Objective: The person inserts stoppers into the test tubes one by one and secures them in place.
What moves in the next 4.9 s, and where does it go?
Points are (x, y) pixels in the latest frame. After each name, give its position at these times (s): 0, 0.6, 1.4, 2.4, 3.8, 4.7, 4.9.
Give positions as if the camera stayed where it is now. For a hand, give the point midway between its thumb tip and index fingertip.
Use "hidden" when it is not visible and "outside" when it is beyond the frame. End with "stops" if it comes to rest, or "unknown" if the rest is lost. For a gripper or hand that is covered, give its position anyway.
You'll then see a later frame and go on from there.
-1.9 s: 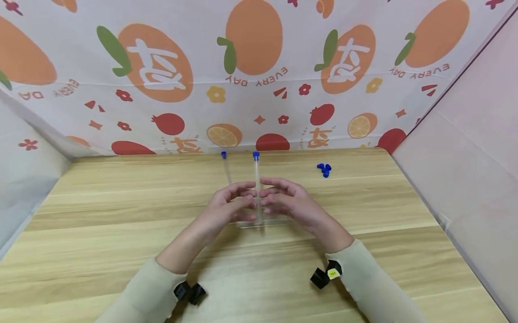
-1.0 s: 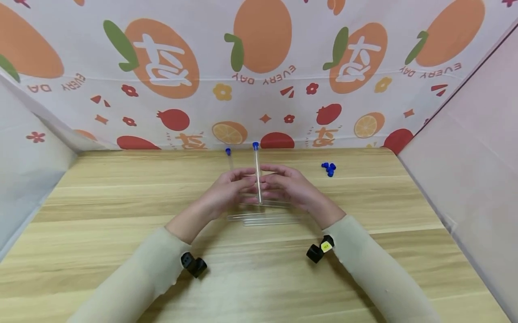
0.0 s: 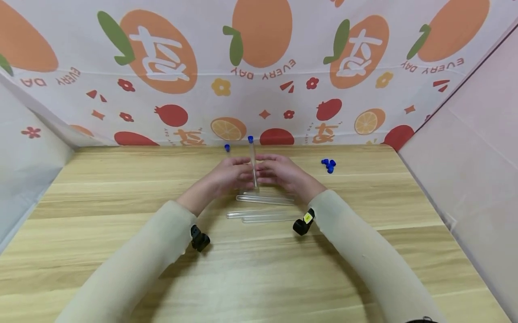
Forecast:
clear test tube: (271, 218) (271, 218) (271, 218) (271, 218) (276, 217) (276, 223) (275, 230)
left hand: (237, 163) (237, 163) (242, 163) (243, 163) (251, 220) (253, 225) (252, 226)
right hand: (242, 161) (239, 163) (240, 161) (240, 162) (323, 161) (320, 165) (319, 166)

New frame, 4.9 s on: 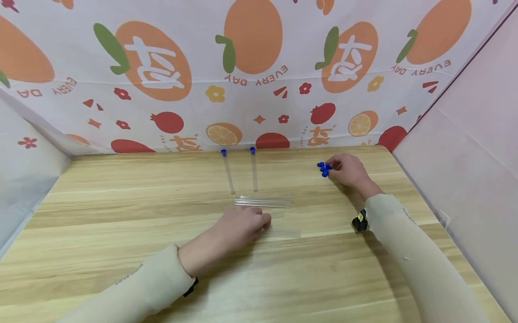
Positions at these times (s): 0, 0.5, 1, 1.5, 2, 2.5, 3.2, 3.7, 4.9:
clear test tube: (272, 233) (272, 233) (270, 227) (266, 212) (261, 208) (259, 203) (260, 203) (260, 205) (259, 207)
blue stopper: (329, 167) (330, 166) (332, 163) (331, 158) (309, 161) (290, 169) (285, 176) (280, 175) (276, 172)
left hand: (249, 230) (250, 229) (248, 230) (247, 219) (243, 215) (241, 210) (241, 209) (247, 210) (251, 211)
right hand: (315, 168) (317, 165) (320, 161) (321, 155) (297, 156) (279, 166) (273, 172) (267, 172) (264, 169)

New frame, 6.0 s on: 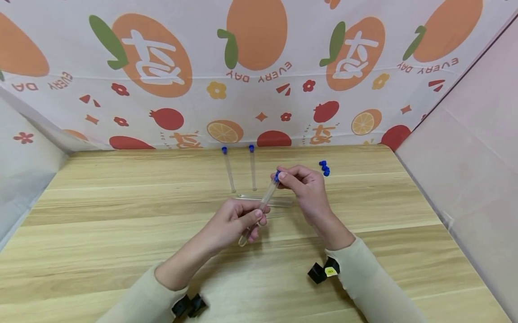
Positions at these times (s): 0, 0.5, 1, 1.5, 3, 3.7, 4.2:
clear test tube: (260, 211) (258, 213) (258, 208) (260, 210) (252, 197) (257, 191) (261, 186)
blue stopper: (277, 178) (276, 179) (280, 174) (276, 175) (257, 160) (253, 156) (256, 152)
left hand: (253, 214) (253, 213) (252, 209) (255, 210) (238, 189) (238, 187) (242, 180)
right hand: (265, 175) (263, 178) (268, 170) (263, 172) (249, 190) (249, 187) (251, 181)

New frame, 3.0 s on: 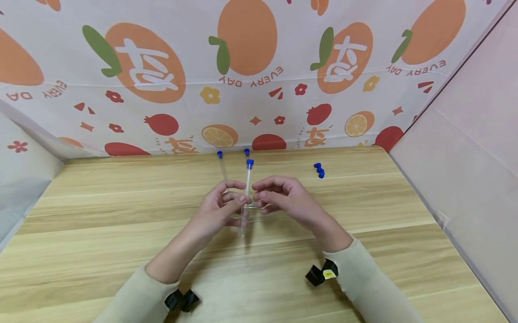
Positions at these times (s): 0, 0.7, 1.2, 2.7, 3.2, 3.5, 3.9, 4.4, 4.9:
clear test tube: (246, 200) (251, 194) (255, 189) (268, 176) (269, 173) (268, 171) (266, 169) (271, 171) (271, 171)
blue stopper: (250, 163) (247, 159) (250, 155) (266, 152) (267, 152) (265, 150) (264, 149) (272, 151) (272, 151)
left hand: (232, 192) (232, 190) (236, 183) (252, 168) (256, 167) (256, 165) (256, 165) (249, 166) (239, 193)
right hand: (242, 192) (243, 190) (245, 184) (258, 168) (258, 167) (257, 165) (256, 165) (261, 167) (292, 160)

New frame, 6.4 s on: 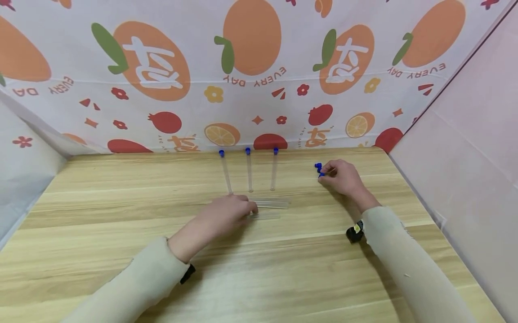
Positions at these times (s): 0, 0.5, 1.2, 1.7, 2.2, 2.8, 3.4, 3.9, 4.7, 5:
blue stopper: (321, 174) (323, 170) (328, 159) (319, 159) (305, 162) (289, 169) (284, 176) (280, 176) stops
left hand: (239, 218) (238, 217) (239, 212) (241, 210) (245, 208) (248, 206) (252, 207) (256, 210) (255, 207) (255, 206)
right hand: (308, 176) (310, 172) (315, 158) (305, 157) (291, 159) (277, 169) (272, 173) (268, 173) stops

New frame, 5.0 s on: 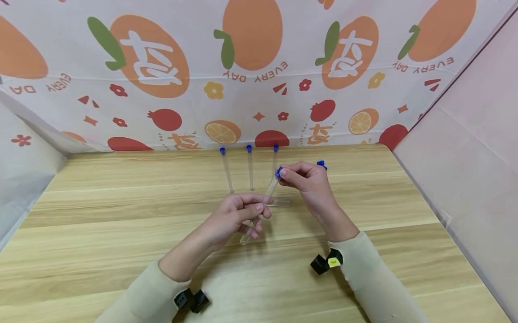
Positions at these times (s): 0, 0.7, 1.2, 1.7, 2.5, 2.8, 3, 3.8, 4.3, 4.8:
clear test tube: (261, 209) (259, 211) (258, 214) (267, 209) (264, 207) (262, 204) (260, 207) (261, 211) (271, 213) (261, 193)
blue stopper: (279, 173) (276, 176) (274, 178) (281, 172) (281, 171) (283, 168) (280, 175) (278, 179) (282, 175) (265, 155)
left hand: (256, 204) (256, 205) (256, 207) (261, 206) (260, 205) (257, 201) (255, 203) (258, 205) (262, 207) (248, 185)

